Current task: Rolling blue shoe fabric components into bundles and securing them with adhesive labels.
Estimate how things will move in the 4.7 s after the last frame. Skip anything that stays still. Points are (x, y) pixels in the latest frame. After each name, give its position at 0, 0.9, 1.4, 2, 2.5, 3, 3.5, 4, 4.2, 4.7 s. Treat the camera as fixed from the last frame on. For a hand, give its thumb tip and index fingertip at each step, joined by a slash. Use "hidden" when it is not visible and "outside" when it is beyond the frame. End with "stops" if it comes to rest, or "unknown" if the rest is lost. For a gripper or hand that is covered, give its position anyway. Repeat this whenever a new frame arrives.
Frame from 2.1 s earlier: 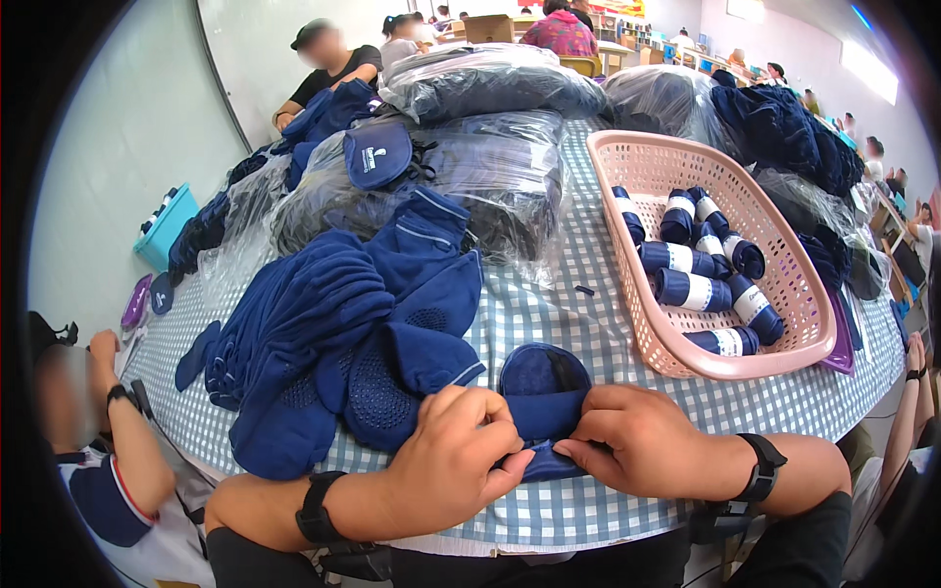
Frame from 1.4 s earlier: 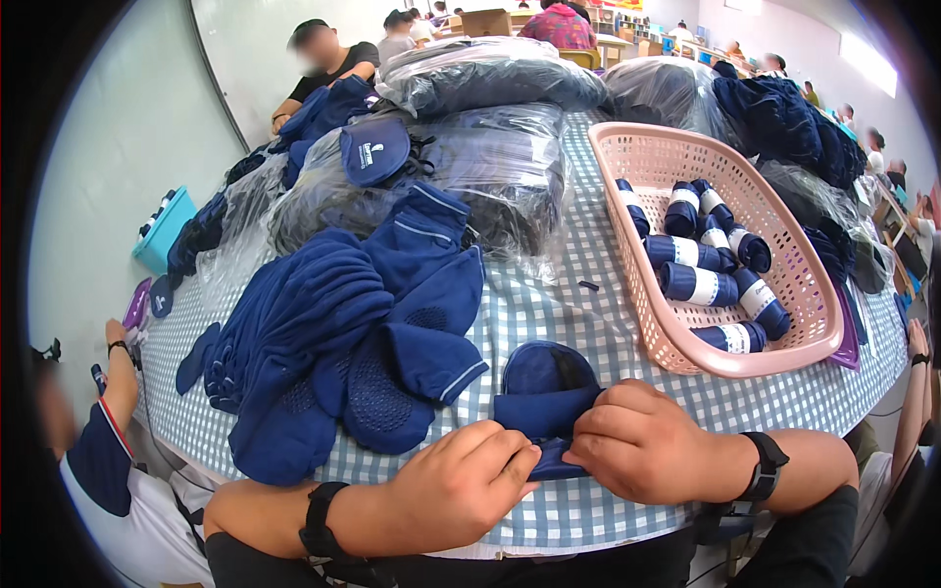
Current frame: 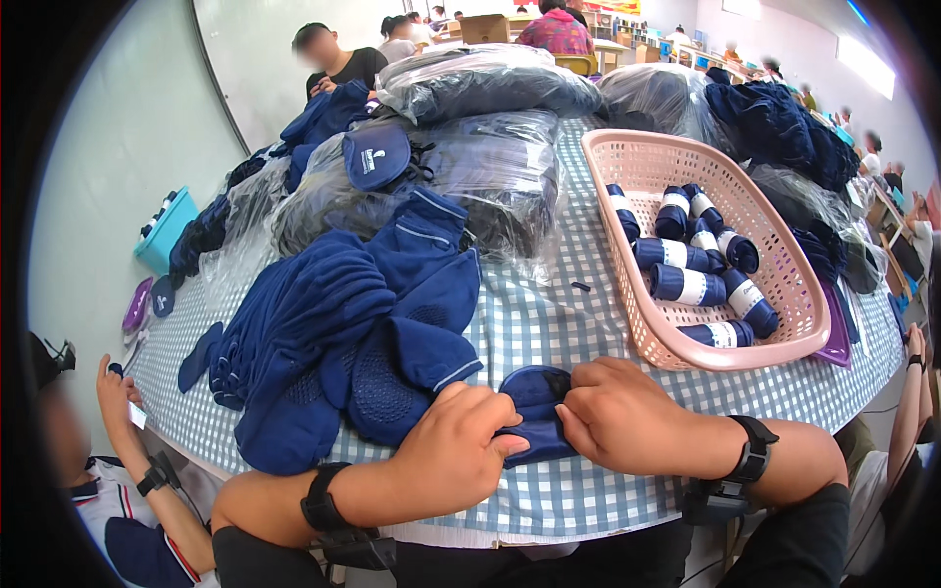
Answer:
navy blue fabric bundle: (537, 419) (534, 414) (536, 434) (533, 430) (536, 433) (533, 433) (533, 436) (524, 448) (519, 474) (521, 522)
left hand: (513, 446)/(511, 428) (513, 460)/(519, 429) (514, 468)/(518, 441) (510, 451)/(515, 431) (515, 477)/(523, 442) (514, 468)/(518, 438) (510, 450)/(502, 444) (510, 446)/(502, 440) (512, 461)/(506, 455) (506, 503)/(508, 504)
right hand: (560, 417)/(585, 422) (562, 467)/(563, 423) (558, 470)/(562, 430) (548, 437)/(566, 423) (549, 436)/(559, 417) (548, 433)/(553, 413) (546, 461)/(565, 430) (556, 468)/(550, 440) (529, 537)/(545, 461) (544, 529)/(555, 496)

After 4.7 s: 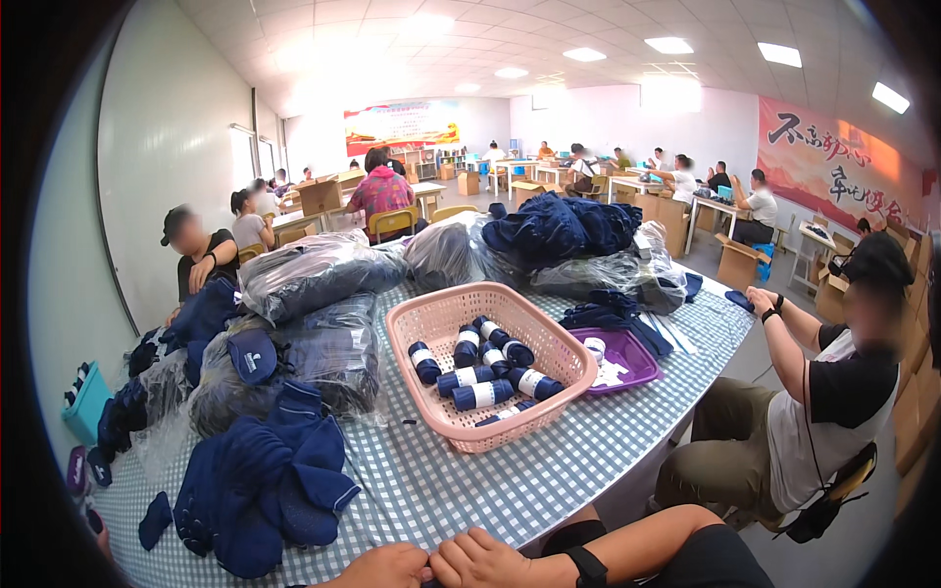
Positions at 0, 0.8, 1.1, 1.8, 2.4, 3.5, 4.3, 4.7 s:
navy blue fabric bundle: (431, 581) (419, 525) (405, 503) (403, 508) (411, 492) (408, 492) (406, 494) (399, 495)
left hand: (413, 571)/(416, 572) (411, 547)/(409, 510) (409, 516)/(435, 498) (410, 521)/(430, 506) (394, 507)/(415, 484) (397, 510)/(413, 484) (407, 507)/(406, 481) (410, 511)/(395, 469)
right hand: (450, 581)/(442, 554) (438, 536)/(435, 513) (422, 532)/(415, 517) (425, 547)/(419, 518) (424, 527)/(397, 479) (421, 503)/(403, 484) stops

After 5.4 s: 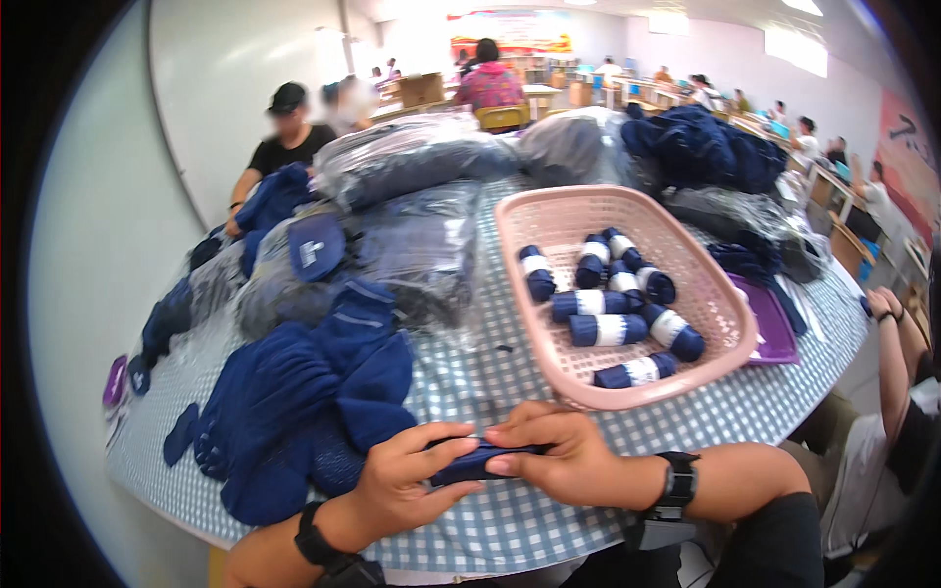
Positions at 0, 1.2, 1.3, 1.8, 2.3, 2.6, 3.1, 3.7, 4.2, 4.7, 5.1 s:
navy blue fabric bundle: (482, 460) (464, 456) (479, 451) (484, 453) (486, 457) (483, 456) (482, 455) (486, 457) (486, 449) (496, 468) (509, 491)
white paper label strip: hidden hidden hidden hidden hidden hidden hidden (841, 324) (615, 345) (634, 306) (602, 435)
white paper label strip: hidden hidden hidden hidden hidden hidden hidden (777, 448) (600, 443) (577, 415) (562, 450)
left hand: (477, 490)/(476, 439) (462, 474)/(465, 439) (467, 472)/(470, 437) (478, 469)/(480, 434) (484, 476)/(484, 440) (478, 474)/(481, 438) (480, 478)/(479, 441) (483, 478)/(481, 441) (483, 467)/(481, 430) (487, 485)/(493, 445) (500, 515)/(513, 471)
right hand: (494, 464)/(487, 440) (747, 424)/(734, 421) (794, 340)/(788, 344) (806, 349)/(810, 345) (809, 337)/(810, 334) (812, 335)/(811, 334) (844, 288)/(843, 288) (896, 244)/(897, 217) (690, 243)/(679, 234) (728, 214)/(714, 204) (701, 352)/(684, 330)

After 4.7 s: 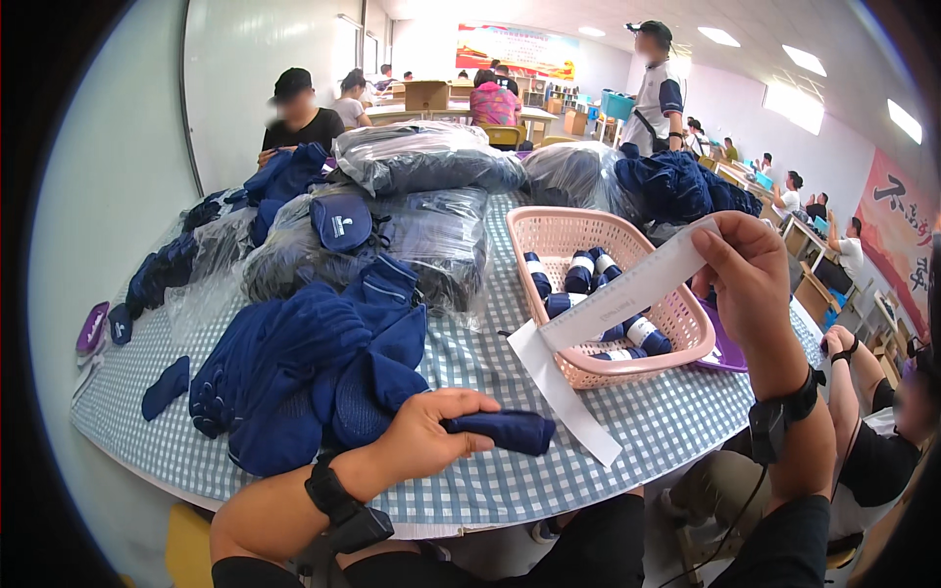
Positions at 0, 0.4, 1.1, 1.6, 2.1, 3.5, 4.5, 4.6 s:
navy blue fabric bundle: (497, 431) (511, 448) (500, 420) (478, 391) (502, 420) (485, 410) stops
white paper label strip: (629, 291) (618, 360) (626, 300) (691, 421) (585, 443) (510, 441) (493, 443) (493, 442)
white paper label strip: (563, 394) (552, 420) (460, 380) stops
left hand: (489, 445)/(495, 410) (501, 471)/(516, 429) (496, 440)/(499, 403) (475, 410)/(472, 375) (492, 444)/(493, 404) (478, 439)/(470, 402) (474, 437)/(459, 399) (474, 437)/(459, 399)
right hand: (700, 233)/(691, 227) (682, 301)/(670, 292) (696, 248)/(686, 247) (724, 363)/(714, 348) (581, 393)/(578, 383) (499, 424)/(491, 404) (490, 422)/(478, 393) (491, 421)/(479, 391)

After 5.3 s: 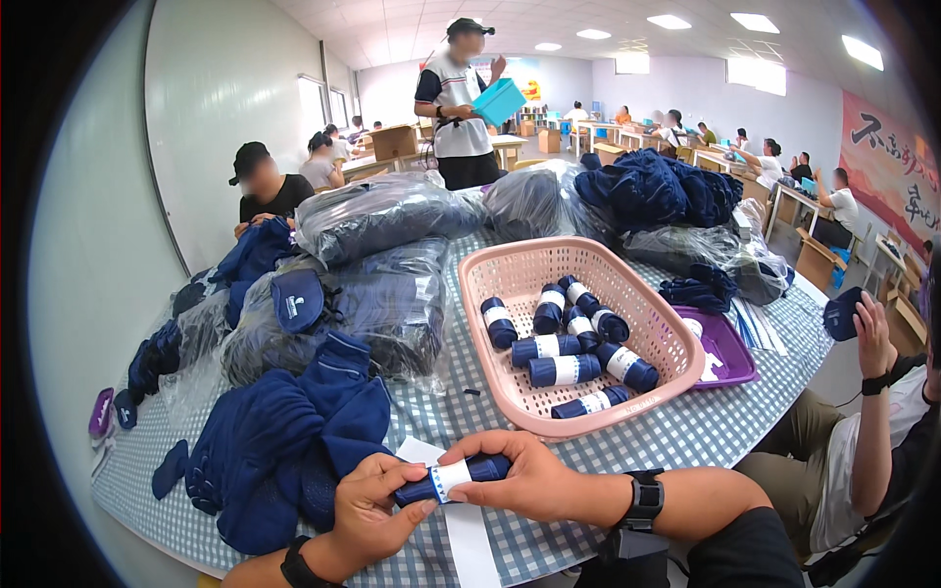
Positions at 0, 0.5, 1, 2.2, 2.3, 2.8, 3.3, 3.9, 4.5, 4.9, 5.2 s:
navy blue fabric bundle: (451, 479) (451, 481) (459, 480) (459, 488) (459, 489) (448, 490) (440, 481) (446, 504) stops
left hand: (432, 509)/(427, 472) (432, 508)/(423, 474) (440, 512)/(432, 475) (451, 523)/(446, 468) (451, 522)/(446, 472) (442, 518)/(434, 475) (433, 502)/(433, 462) (445, 518)/(450, 481) (449, 528)/(453, 480) (448, 529)/(449, 481) (452, 536)/(453, 486)
right hand: (454, 495)/(438, 463) (452, 499)/(435, 468) (463, 502)/(444, 470) (462, 505)/(447, 475) (464, 508)/(446, 478) (471, 509)/(440, 465) (471, 512)/(437, 470) (471, 509)/(460, 492) (470, 502)/(468, 490) (473, 506)/(463, 491) (469, 508)/(472, 496)

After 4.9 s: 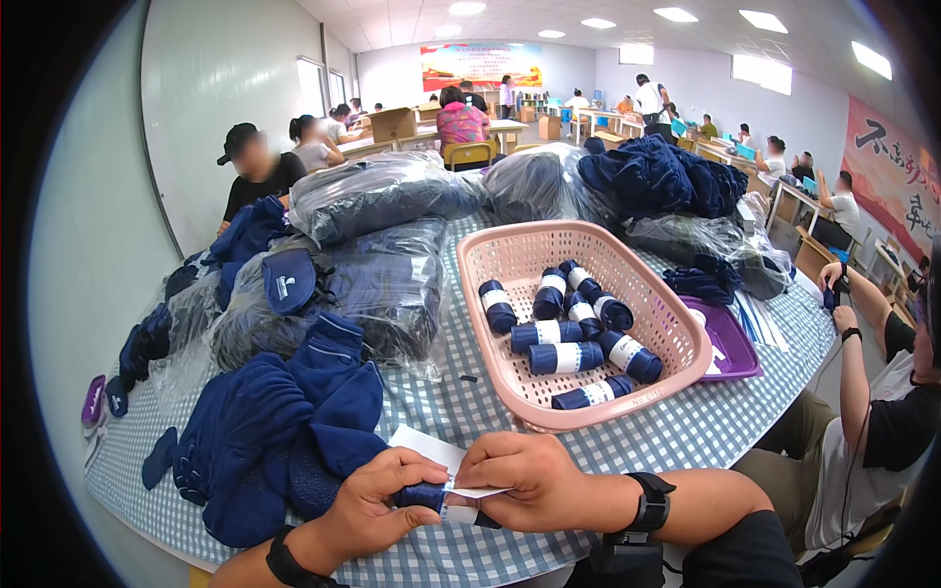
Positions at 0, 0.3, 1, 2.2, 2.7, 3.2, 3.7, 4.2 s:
navy blue fabric bundle: (441, 501) (442, 504) (456, 518) (457, 520) (464, 536) (458, 528) stops
white paper label strip: (469, 497) (469, 498) (471, 496) (465, 516) (467, 523) (461, 514) (466, 513) (472, 508)
left hand: (444, 524)/(445, 473) (447, 532)/(449, 479) (449, 533)/(451, 499) (457, 538)/(441, 490) (446, 548)/(436, 517) (439, 525)/(432, 510) (448, 539)/(435, 509) (455, 533)/(450, 490)
right hand: (470, 500)/(460, 485) (466, 503)/(469, 491) (450, 509)/(462, 490) (452, 524)/(459, 520) (454, 534)/(463, 540) (461, 513)/(456, 525) (461, 513)/(457, 523) (455, 525)/(478, 528)

